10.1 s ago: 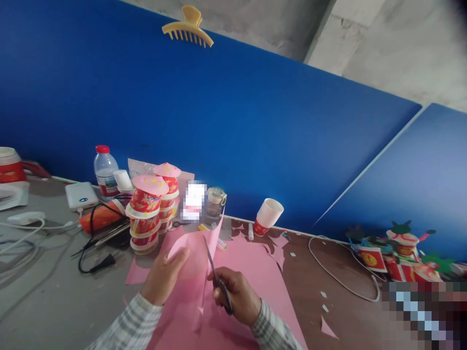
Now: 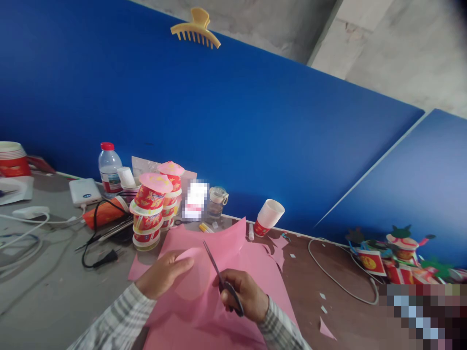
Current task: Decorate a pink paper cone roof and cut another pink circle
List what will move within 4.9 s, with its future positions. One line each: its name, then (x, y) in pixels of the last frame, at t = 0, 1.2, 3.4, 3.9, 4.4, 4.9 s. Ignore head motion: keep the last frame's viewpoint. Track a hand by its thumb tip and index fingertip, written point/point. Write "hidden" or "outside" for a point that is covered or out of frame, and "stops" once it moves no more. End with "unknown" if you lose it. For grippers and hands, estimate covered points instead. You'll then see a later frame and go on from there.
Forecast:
black-handled scissors: (220, 280) (219, 280) (220, 280) (244, 257) (259, 261) (253, 271)
pink paper circle: (192, 273) (193, 275) (183, 280) (191, 262) (196, 260) (200, 269)
large pink paper sheet: (208, 303) (209, 302) (204, 309) (218, 294) stops
left hand: (193, 260)/(200, 255) (195, 262)/(199, 259) (191, 266)/(196, 263) (189, 254)/(195, 248) (194, 253)/(197, 246) (200, 262)/(203, 253)
right hand: (218, 298)/(215, 288) (219, 300)/(214, 291) (217, 299)/(216, 293) (240, 265)/(238, 260) (256, 273)/(253, 264) (254, 283)/(254, 270)

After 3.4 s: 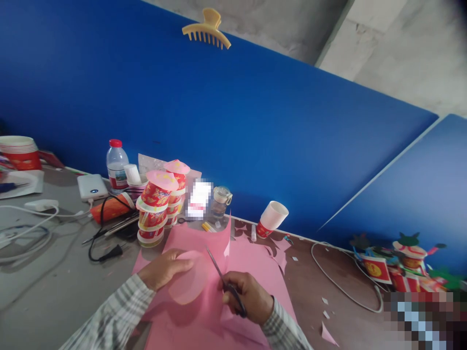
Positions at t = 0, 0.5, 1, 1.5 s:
black-handled scissors: (223, 279) (247, 257) (262, 262) (255, 272)
pink paper circle: (187, 277) (195, 260) (200, 259) (203, 267)
large pink paper sheet: (206, 307) (220, 293) stops
left hand: (195, 264)/(199, 261) (193, 252)/(198, 246) (197, 252)/(201, 245) (203, 260)/(205, 252)
right hand: (219, 298)/(219, 292) (243, 265)/(240, 261) (259, 274)/(256, 265) (256, 284)/(256, 271)

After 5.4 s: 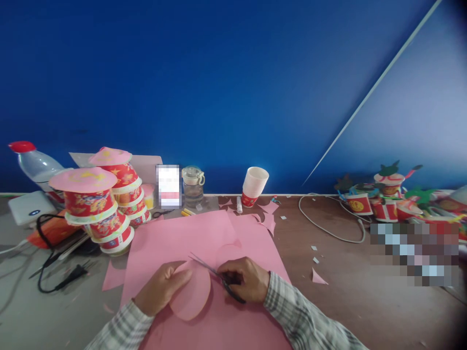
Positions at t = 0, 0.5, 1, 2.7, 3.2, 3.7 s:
pink paper circle: (190, 290) (190, 290) (187, 292) (191, 282) (191, 303) (191, 306)
left hand: (194, 272)/(194, 278) (193, 272)/(193, 279) (191, 276)/(191, 284) (183, 262)/(187, 259) (195, 275)/(188, 286) (197, 276)/(191, 285)
right hand: (225, 292)/(217, 282) (224, 291)/(216, 279) (225, 286)/(218, 276) (225, 285)/(216, 274) (223, 295)/(215, 279) (226, 302)/(218, 290)

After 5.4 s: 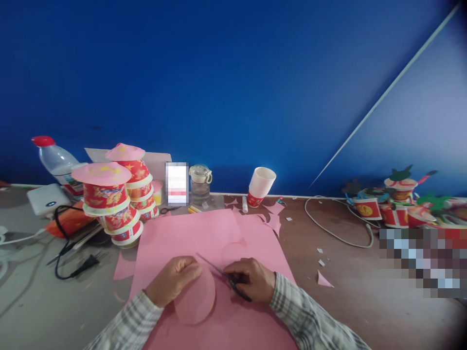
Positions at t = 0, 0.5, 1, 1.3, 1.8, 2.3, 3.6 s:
black-handled scissors: (225, 276) (235, 252) (228, 258) (229, 253) (230, 253) (232, 254) (220, 276)
pink paper circle: (195, 295) (194, 278) (194, 264) (194, 256) (211, 272) (213, 270) (185, 251)
right hand: (229, 291)/(223, 278) (236, 263)/(232, 248) (227, 272)/(223, 260) (231, 268)/(229, 253) (228, 269)/(225, 250) (223, 270)/(232, 246) (221, 298)/(216, 274)

